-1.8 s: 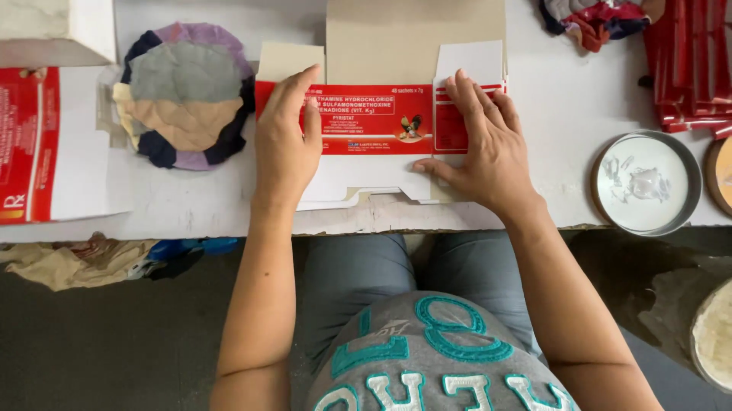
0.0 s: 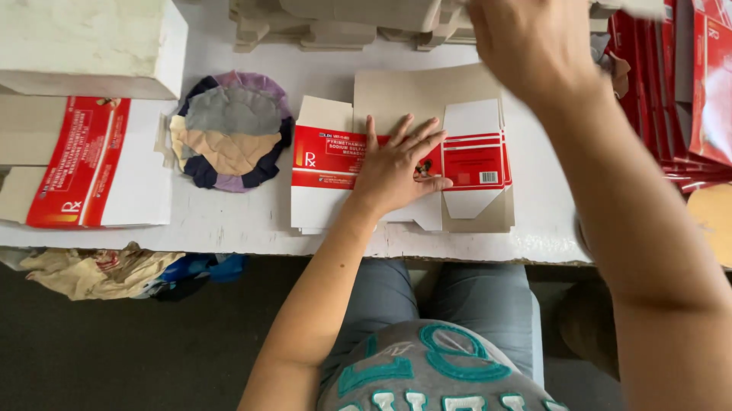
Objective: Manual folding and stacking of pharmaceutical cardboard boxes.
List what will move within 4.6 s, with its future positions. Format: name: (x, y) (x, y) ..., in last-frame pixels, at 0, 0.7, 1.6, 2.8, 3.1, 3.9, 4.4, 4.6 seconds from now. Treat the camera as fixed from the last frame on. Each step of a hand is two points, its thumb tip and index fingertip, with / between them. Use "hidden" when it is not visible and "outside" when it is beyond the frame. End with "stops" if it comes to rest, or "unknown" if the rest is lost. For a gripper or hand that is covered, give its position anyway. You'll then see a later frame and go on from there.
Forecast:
left hand: (451, 192)/(443, 136) (319, 114)/(321, 93) (378, 166)/(371, 131) (441, 151)/(424, 147) (442, 155)/(427, 149) stops

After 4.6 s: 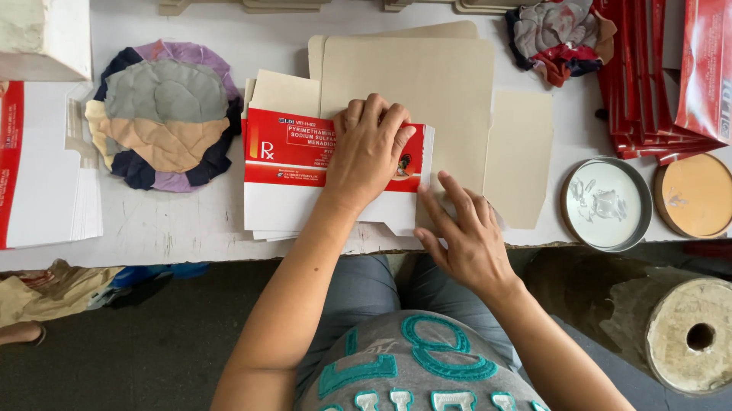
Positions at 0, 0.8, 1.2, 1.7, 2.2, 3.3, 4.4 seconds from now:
left hand: (415, 128)/(402, 121) (407, 128)/(404, 122) (406, 131)/(401, 127) (407, 128)/(401, 127) (405, 129)/(401, 126) (257, 131)/(251, 108) (321, 134)/(307, 107)
right hand: (418, 230)/(422, 189) (423, 177)/(449, 120) (436, 169)/(438, 124) (398, 217)/(440, 125) (429, 171)/(444, 122) (433, 171)/(459, 117) (396, 225)/(453, 122)

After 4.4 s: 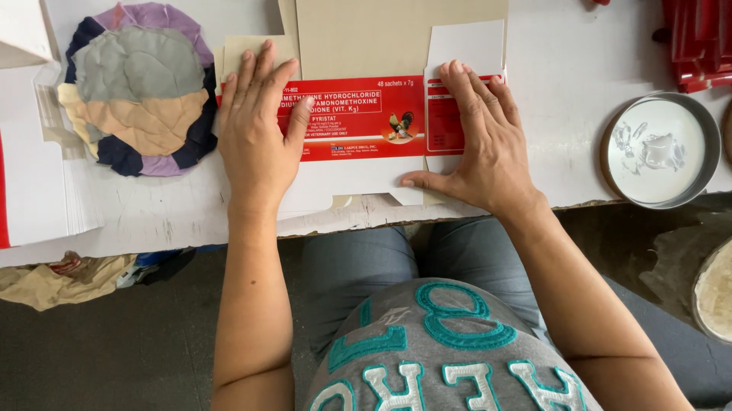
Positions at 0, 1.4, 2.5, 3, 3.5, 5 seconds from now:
round patchwork cloth rag: (140, 90) (365, 136) (406, 142) (383, 70) (192, 106) (165, 119)
left hand: (309, 96)/(292, 65) (409, 134)/(422, 72) (423, 151)/(411, 123) (389, 63)/(377, 46) (308, 96)/(289, 66) (437, 137)/(431, 73)
right hand: (399, 193)/(456, 69) (443, 138)/(460, 75) (453, 129)/(462, 69) (445, 133)/(458, 73) (403, 170)/(462, 67) (468, 121)/(467, 56)

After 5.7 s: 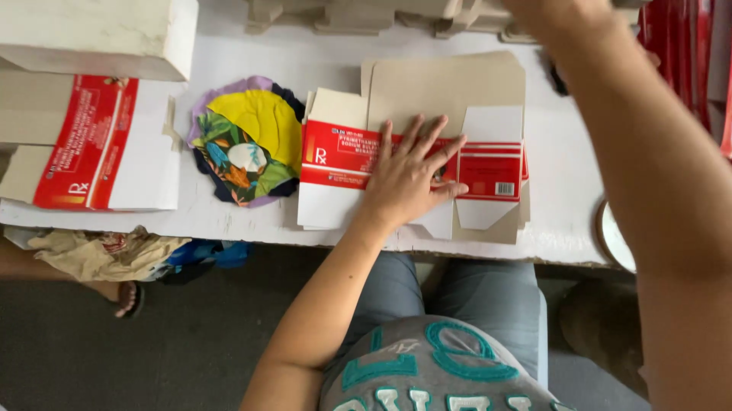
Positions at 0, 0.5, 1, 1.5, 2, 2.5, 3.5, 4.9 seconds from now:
left hand: (465, 196)/(462, 140) (451, 173)/(440, 127) (292, 104)/(302, 85) (366, 147)/(362, 123) (442, 139)/(435, 132) (454, 144)/(439, 138) stops

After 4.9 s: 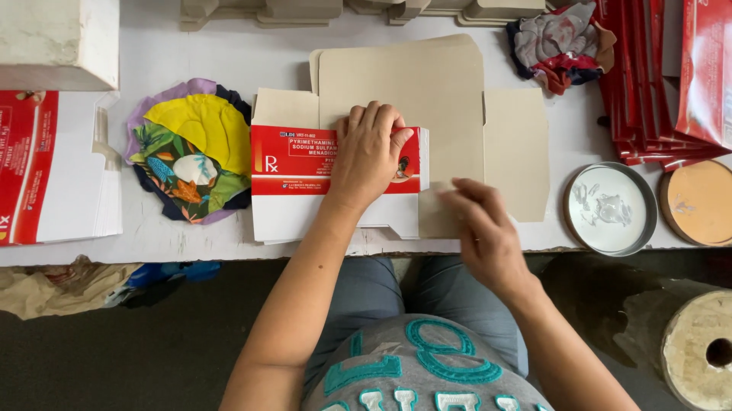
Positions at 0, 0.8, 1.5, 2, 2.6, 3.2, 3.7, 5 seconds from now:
left hand: (413, 130)/(396, 128) (403, 129)/(396, 134) (411, 131)/(401, 135) (406, 133)/(400, 134) (432, 192)/(420, 139) (326, 147)/(323, 144) (329, 160)/(319, 128) (430, 198)/(419, 128)
right hand: (470, 216)/(448, 190) (447, 166)/(439, 120) (398, 213)/(442, 123) (431, 176)/(442, 124) (442, 171)/(444, 127) (415, 191)/(446, 122) (403, 209)/(448, 120) (442, 171)/(441, 122)

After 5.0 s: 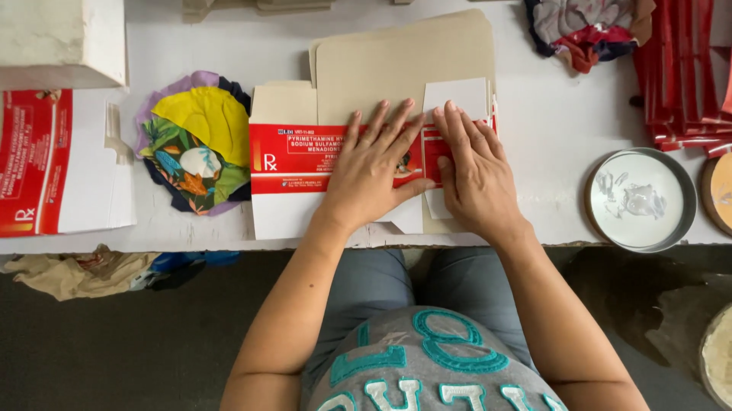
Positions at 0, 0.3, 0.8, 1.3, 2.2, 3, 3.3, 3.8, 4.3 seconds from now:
left hand: (435, 187)/(422, 112) (434, 180)/(426, 116) (439, 184)/(426, 117) (428, 180)/(415, 114) (221, 92)/(224, 67) (308, 129)/(296, 96) (308, 130)/(297, 96) (403, 117)/(403, 94) (412, 126)/(404, 105)

